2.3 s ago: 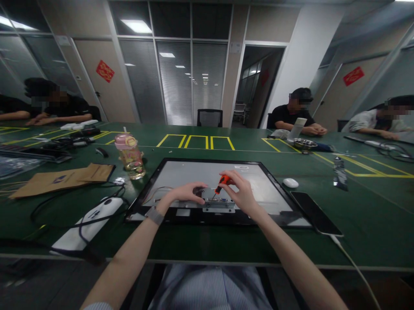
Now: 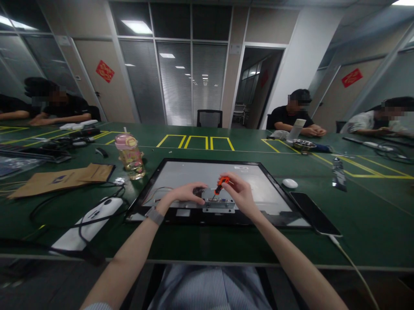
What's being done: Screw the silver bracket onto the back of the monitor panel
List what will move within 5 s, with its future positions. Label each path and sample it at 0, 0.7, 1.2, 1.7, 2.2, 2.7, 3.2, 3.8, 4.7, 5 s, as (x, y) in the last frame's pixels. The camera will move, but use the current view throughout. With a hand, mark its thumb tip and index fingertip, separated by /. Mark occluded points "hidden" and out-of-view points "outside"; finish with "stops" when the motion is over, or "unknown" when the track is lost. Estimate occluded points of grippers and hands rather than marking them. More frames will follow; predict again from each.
orange and black screwdriver: (219, 188) (221, 189) (221, 189) (221, 188) (220, 190) (220, 186) (221, 188) (220, 185) (233, 184) (234, 184)
right hand: (224, 185)/(221, 177) (226, 184)/(223, 177) (224, 184)/(224, 179) (229, 181)/(225, 178) (228, 183)/(223, 181) (228, 181)/(223, 171) (225, 183)/(223, 172) (226, 183)/(225, 166) (232, 178)/(232, 169) (238, 176)/(233, 174)

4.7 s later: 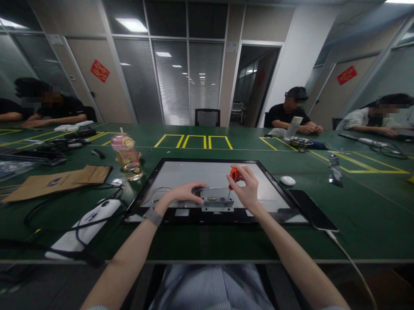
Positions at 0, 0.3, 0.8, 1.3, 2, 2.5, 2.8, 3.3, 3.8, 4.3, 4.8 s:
right hand: (230, 177)/(230, 167) (236, 175)/(231, 173) (239, 172)/(230, 172) (236, 174)/(229, 168) (234, 174)/(233, 172) (237, 172)/(233, 172) (238, 171)/(232, 172) (233, 175)/(231, 172) (232, 176)/(231, 171) (236, 173)/(231, 172) (234, 173)/(230, 168)

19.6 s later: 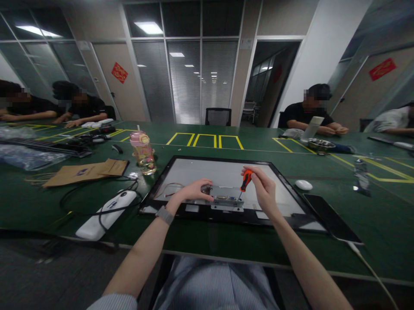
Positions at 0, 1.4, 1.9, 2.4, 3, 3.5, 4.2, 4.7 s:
left hand: (213, 201)/(214, 187) (213, 201)/(214, 186) (212, 201)/(214, 187) (212, 201)/(214, 186) (212, 201)/(213, 186) (212, 201)/(213, 186) (213, 196)/(214, 186) (199, 182)/(202, 182)
right hand: (253, 175)/(245, 169) (249, 175)/(244, 169) (245, 177)/(247, 175) (247, 177)/(243, 173) (254, 174)/(243, 170) (247, 177)/(247, 177) (253, 172)/(245, 169) (248, 175)/(243, 169)

